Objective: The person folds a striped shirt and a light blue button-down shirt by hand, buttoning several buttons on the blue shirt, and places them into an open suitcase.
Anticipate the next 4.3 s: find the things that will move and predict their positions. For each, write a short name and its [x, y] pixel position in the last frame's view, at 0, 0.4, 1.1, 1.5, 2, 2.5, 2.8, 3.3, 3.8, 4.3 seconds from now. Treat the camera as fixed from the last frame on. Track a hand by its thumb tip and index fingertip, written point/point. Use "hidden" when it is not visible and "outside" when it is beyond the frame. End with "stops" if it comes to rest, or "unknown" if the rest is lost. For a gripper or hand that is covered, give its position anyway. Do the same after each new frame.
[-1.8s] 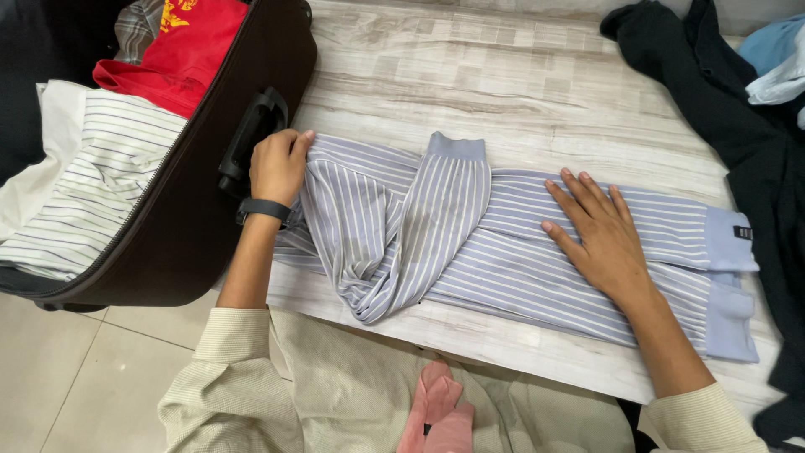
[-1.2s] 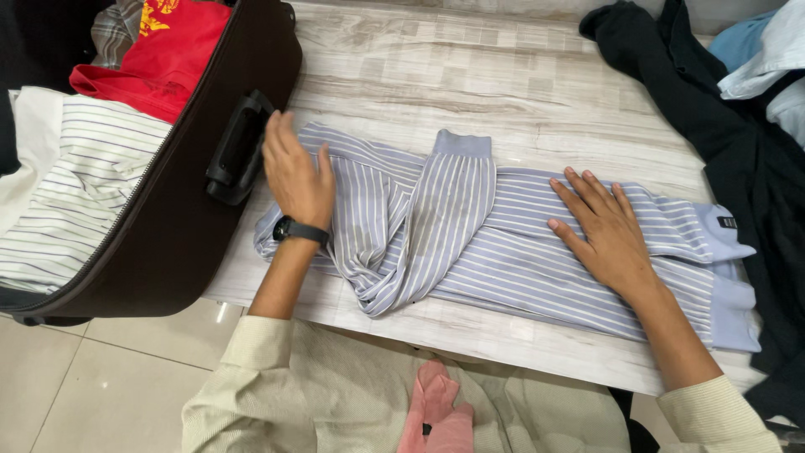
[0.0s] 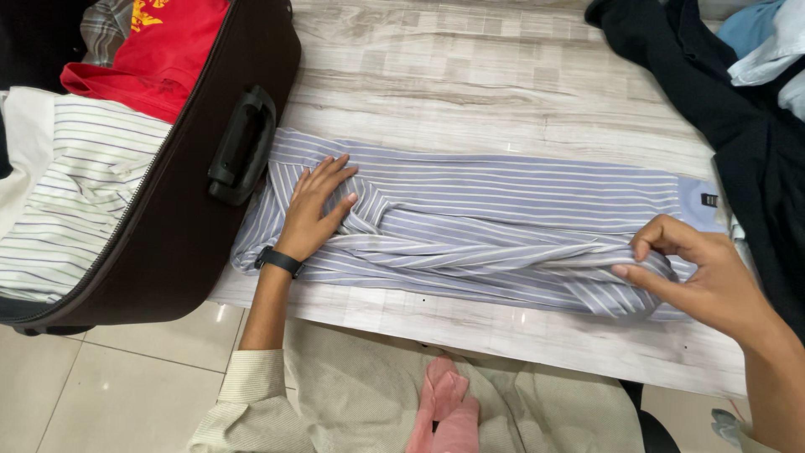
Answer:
lavender striped long-sleeve shirt: [472, 233] [484, 234] [499, 220] [487, 220] [488, 225] [483, 231] [465, 226] [445, 226] [420, 231] [442, 237]
left hand: [358, 197]/[359, 170] [362, 228]/[360, 214] [400, 146]/[401, 136] [472, 202]/[479, 172] [472, 215]/[479, 173] [486, 226]/[484, 175] [547, 258]/[547, 205] [537, 233]/[532, 187] [475, 239]/[467, 210] [444, 229]/[416, 187]
right hand: [623, 277]/[640, 263] [640, 281]/[622, 233] [715, 235]/[695, 235] [694, 236]/[715, 221] [711, 194]/[726, 192] [702, 208]/[749, 215] [678, 223]/[716, 230] [584, 209]/[615, 201] [516, 240]/[520, 216] [564, 271]/[597, 246]

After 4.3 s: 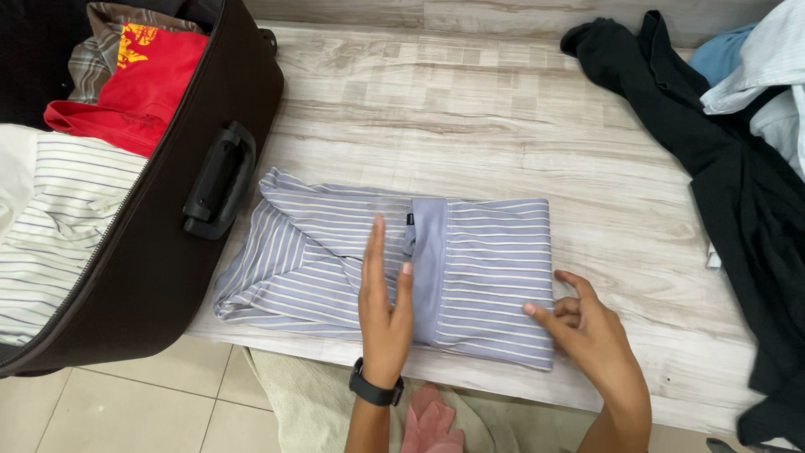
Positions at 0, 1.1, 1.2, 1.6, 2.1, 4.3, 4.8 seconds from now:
lavender striped long-sleeve shirt: [409, 271] [500, 256] [491, 250] [476, 256] [471, 267] [155, 98] [167, 98]
left hand: [407, 265]/[379, 224] [358, 266]/[379, 231] [356, 266]/[348, 229] [494, 389]/[519, 303] [448, 331]/[484, 293] [142, 106]/[115, 101] [215, 156]/[178, 91]
right hand: [531, 303]/[564, 277] [414, 291]/[442, 225] [426, 293]/[439, 240] [573, 273]/[572, 244] [531, 306]/[565, 235] unknown

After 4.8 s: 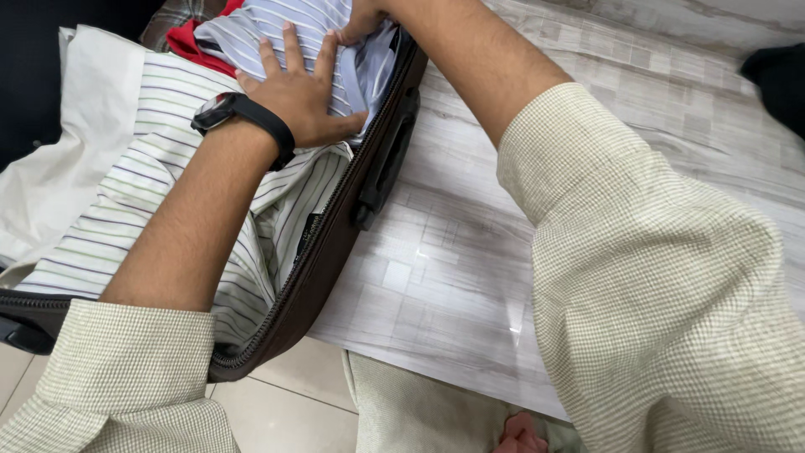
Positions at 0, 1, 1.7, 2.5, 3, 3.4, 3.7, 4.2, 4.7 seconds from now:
lavender striped long-sleeve shirt: [308, 38] [376, 25] hidden hidden hidden hidden hidden hidden hidden
light blue button-down shirt: outside outside outside outside outside outside outside [760, 236] [566, 102]
left hand: [361, 126]/[329, 33] [355, 82]/[326, 33] [761, 336]/[774, 291] outside outside outside outside outside [636, 76]/[655, 92]
right hand: [359, 57]/[380, 11] [377, 79]/[364, 51] outside outside outside outside outside outside outside

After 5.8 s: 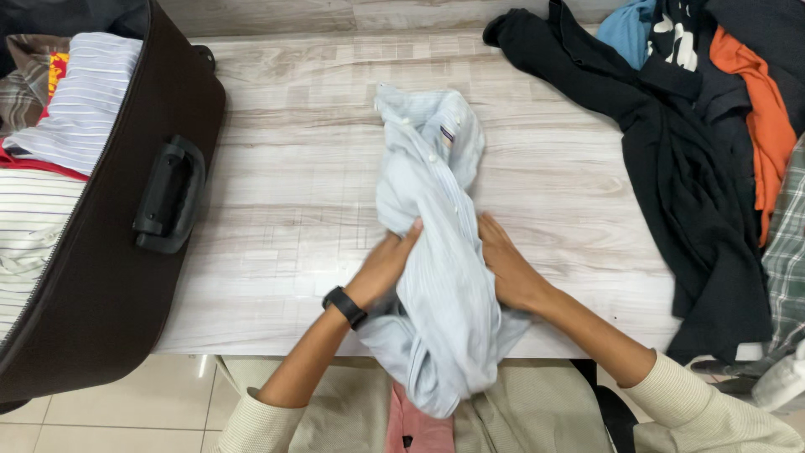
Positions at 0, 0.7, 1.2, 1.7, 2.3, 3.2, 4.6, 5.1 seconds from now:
light blue button-down shirt: [438, 245] [369, 272] [372, 272] [358, 265] [334, 266] [404, 239] [431, 235] [436, 249]
left hand: [413, 224]/[402, 222] [209, 163]/[246, 163] [379, 214]/[362, 207] [322, 203]/[342, 200] [268, 211]/[283, 205] [345, 199]/[356, 196] [359, 150]/[340, 118] [336, 159]/[330, 156]
right hand: [460, 265]/[454, 221] [647, 145]/[643, 164] [464, 234]/[453, 232] [460, 225]/[450, 216] [369, 187]/[375, 182] unknown

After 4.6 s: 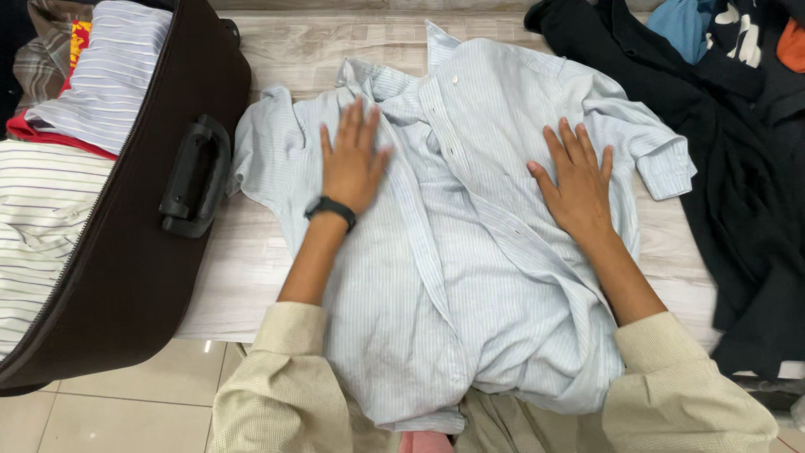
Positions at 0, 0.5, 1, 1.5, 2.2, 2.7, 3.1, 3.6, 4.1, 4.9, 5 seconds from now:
light blue button-down shirt: [453, 239] [461, 258] [453, 238] [448, 219] [452, 235] [455, 249] [451, 240] [453, 227] stops
left hand: [380, 146]/[362, 111] [358, 158]/[351, 153] [372, 123]/[363, 119] [300, 111]/[297, 104] [430, 152]/[413, 113] [429, 151]/[420, 146] [419, 142]/[425, 121] [428, 134]/[422, 127] [431, 136]/[426, 130] [430, 139]/[420, 132] [429, 140]/[419, 132]
right hand: [531, 167]/[550, 130] [518, 180]/[528, 153] [451, 112]/[461, 99] [498, 96]/[495, 94] [452, 146]/[467, 90] [460, 165]/[464, 131] [434, 153]/[444, 136] [457, 132]/[459, 130] [439, 134]/[440, 126] [443, 138]/[441, 135] [442, 139]/[441, 135]

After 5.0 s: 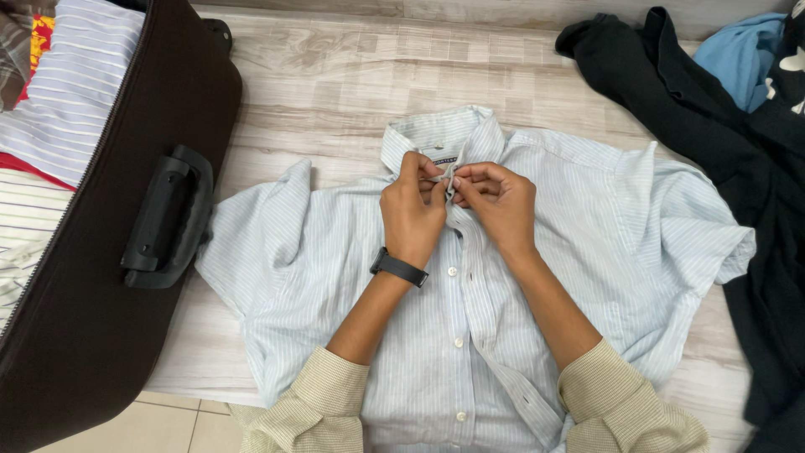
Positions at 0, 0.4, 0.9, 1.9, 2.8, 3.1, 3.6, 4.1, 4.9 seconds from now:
left hand: [442, 180]/[432, 171] [445, 178]/[429, 166] [442, 183]/[430, 168] [445, 182]/[431, 163] [434, 181]/[419, 143] [430, 180]/[422, 149] [442, 186]/[440, 179] stops
right hand: [457, 179]/[457, 173] [451, 184]/[455, 176] [447, 192]/[452, 182] [456, 180]/[459, 173] [481, 162]/[490, 128] [469, 165]/[475, 140] [457, 197]/[463, 182] [462, 184]/[460, 178] [454, 189]/[457, 183]

